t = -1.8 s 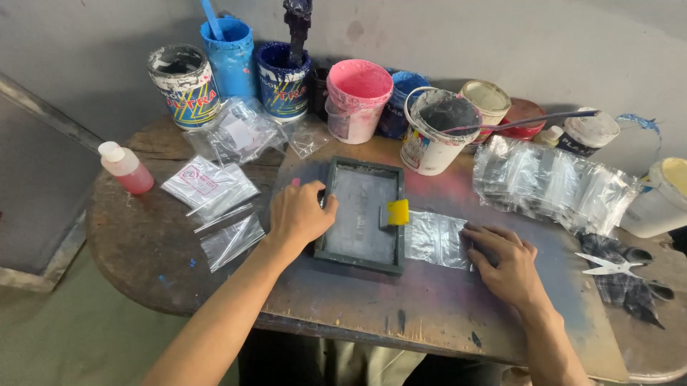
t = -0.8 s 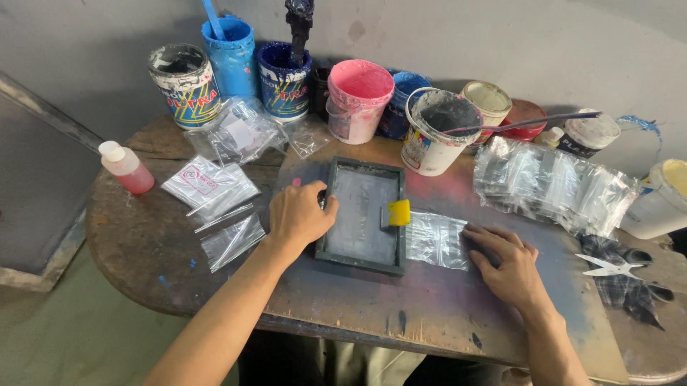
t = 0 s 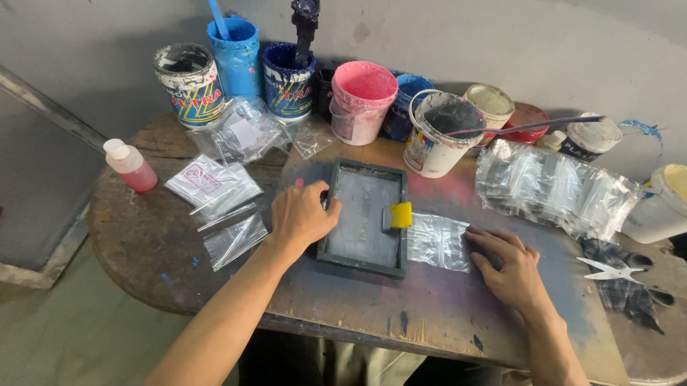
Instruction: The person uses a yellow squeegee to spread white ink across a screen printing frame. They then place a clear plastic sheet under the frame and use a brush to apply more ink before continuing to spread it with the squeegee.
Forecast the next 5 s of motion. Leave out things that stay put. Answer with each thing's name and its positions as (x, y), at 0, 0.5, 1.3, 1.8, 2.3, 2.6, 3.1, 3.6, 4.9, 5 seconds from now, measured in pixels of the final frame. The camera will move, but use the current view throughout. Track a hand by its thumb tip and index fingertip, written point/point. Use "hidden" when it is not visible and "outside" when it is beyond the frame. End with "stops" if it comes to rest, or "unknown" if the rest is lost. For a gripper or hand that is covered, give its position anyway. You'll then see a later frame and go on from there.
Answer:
yellow squeegee: (398, 216) (398, 216) (398, 216) (380, 194) (366, 191) (362, 199) (361, 231) (356, 208) (362, 240) (356, 247)
left hand: (334, 202)/(326, 193) (333, 203)/(325, 193) (333, 202)/(328, 175) (330, 201)/(331, 182) (326, 198)/(330, 179) (326, 198)/(330, 180) (325, 200)/(329, 180) (324, 198)/(329, 181) (331, 200)/(334, 178) (329, 200)/(334, 177)
right hand: (473, 254)/(466, 234) (473, 256)/(468, 235) (454, 223)/(454, 215) (389, 196)/(394, 190) (373, 194)/(372, 190) (369, 200)/(375, 205) (372, 232)/(375, 236) (364, 206)/(365, 213) (373, 247)/(369, 239) (368, 252)/(362, 246)

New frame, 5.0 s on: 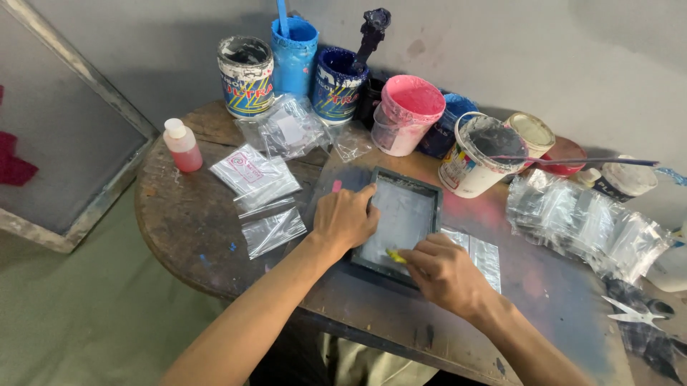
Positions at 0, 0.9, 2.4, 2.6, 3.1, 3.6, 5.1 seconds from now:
yellow squeegee: (396, 256) (405, 186) (390, 261) (391, 243) (409, 187) (395, 224) (403, 191)
right hand: (405, 262)/(400, 255) (410, 192)/(411, 188) (400, 265)/(395, 268) (401, 246)/(396, 249) (417, 191)/(416, 185) (399, 225)/(401, 229) (411, 195)/(409, 200)

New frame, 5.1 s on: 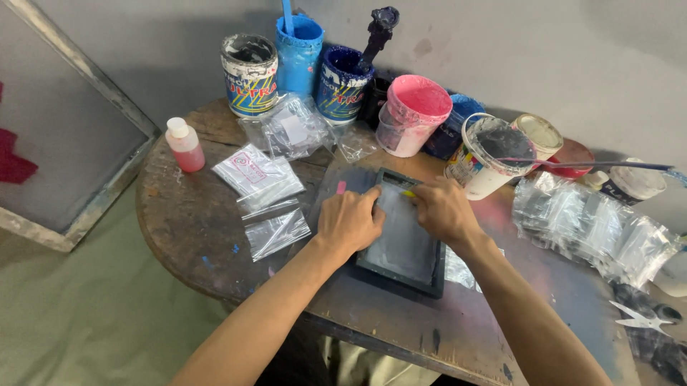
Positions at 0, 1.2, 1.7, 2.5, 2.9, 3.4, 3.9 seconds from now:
yellow squeegee: (409, 194) (404, 207) (406, 196) (397, 265) (404, 207) (408, 190) (398, 256)
right hand: (417, 198)/(415, 203) (409, 212)/(409, 211) (412, 201)/(411, 200) (400, 269)/(401, 267) (411, 211)/(409, 210) (417, 195)/(416, 194) (407, 260)/(403, 258)

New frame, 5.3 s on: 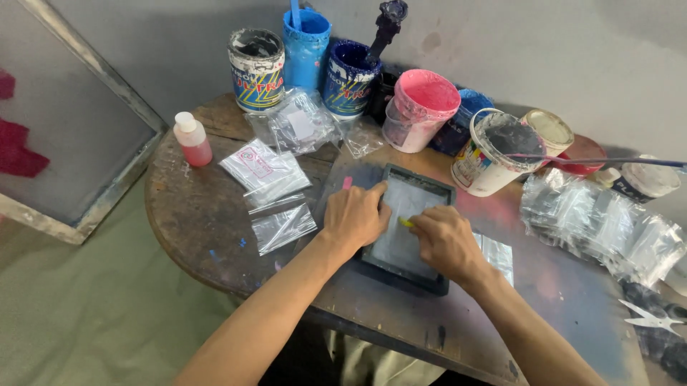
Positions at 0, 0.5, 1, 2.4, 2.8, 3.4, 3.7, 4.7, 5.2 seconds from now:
yellow squeegee: (407, 223) (437, 228) (445, 232) (422, 222) stops
small dark screen printing frame: (409, 229) (408, 229) (408, 229) (407, 231) (410, 227) (413, 228) (413, 229) (398, 199) (374, 207)
left hand: (377, 203)/(384, 185) (374, 204)/(383, 186) (376, 205)/(383, 187) (380, 207)/(367, 206) (379, 207)/(370, 208) (380, 206)/(374, 204) (381, 207)/(375, 203) (366, 178)/(355, 169) (345, 183)/(335, 178)
right hand: (413, 224)/(412, 228) (440, 227)/(447, 220) (443, 227)/(454, 216) (469, 265)/(468, 227) (470, 266)/(469, 228) (468, 266)/(469, 226) (469, 266)/(470, 227) (475, 267)/(472, 230) (473, 266)/(471, 239)

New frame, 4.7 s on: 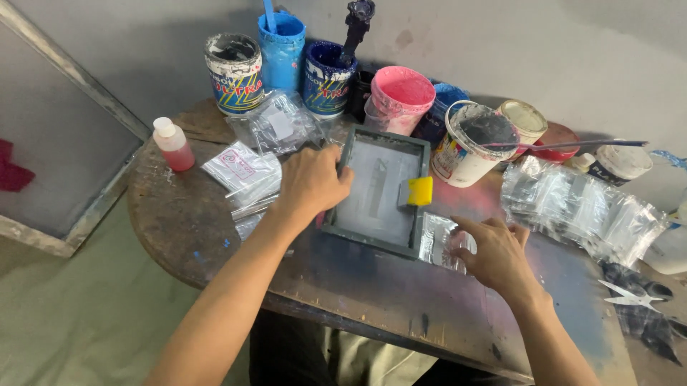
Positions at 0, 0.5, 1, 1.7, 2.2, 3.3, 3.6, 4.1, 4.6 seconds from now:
small dark screen printing frame: (377, 191) (355, 200) (359, 210) stops
left hand: (344, 171)/(335, 163) (325, 177)/(316, 173) (330, 187)/(320, 183) (329, 186)/(321, 183) (328, 188)/(319, 185) (329, 190)/(320, 186) (330, 191)/(321, 188) (330, 193)/(326, 170) (329, 192)/(331, 172)
right hand: (457, 255)/(453, 219) (456, 254)/(453, 228) (457, 252)/(453, 229) (460, 253)/(451, 231) (461, 254)/(453, 229) (458, 252)/(453, 229) (457, 255)/(452, 229) (459, 256)/(454, 229) (450, 228)/(448, 218)

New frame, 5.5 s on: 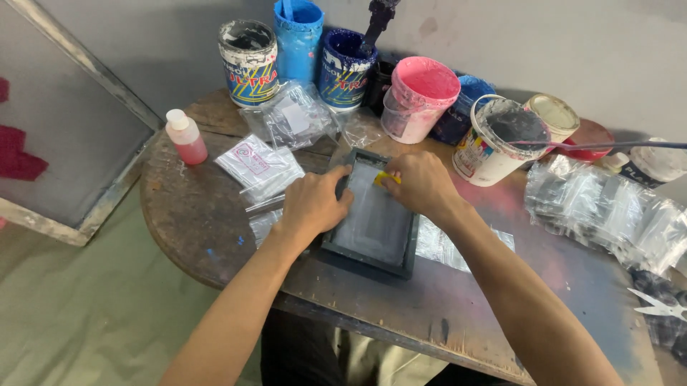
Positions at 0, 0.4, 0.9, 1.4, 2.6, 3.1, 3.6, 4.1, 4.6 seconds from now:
yellow squeegee: (384, 179) (370, 210) (385, 177) (365, 232) (375, 179) (370, 221) (362, 238) (360, 240) (386, 172)
right hand: (386, 181)/(386, 173) (378, 215)/(381, 220) (389, 182)/(388, 176) (371, 237)/(369, 235) (381, 186)/(380, 181) (374, 227)/(371, 224) (373, 242)/(367, 244) (368, 244)/(364, 246) (390, 177)/(389, 171)

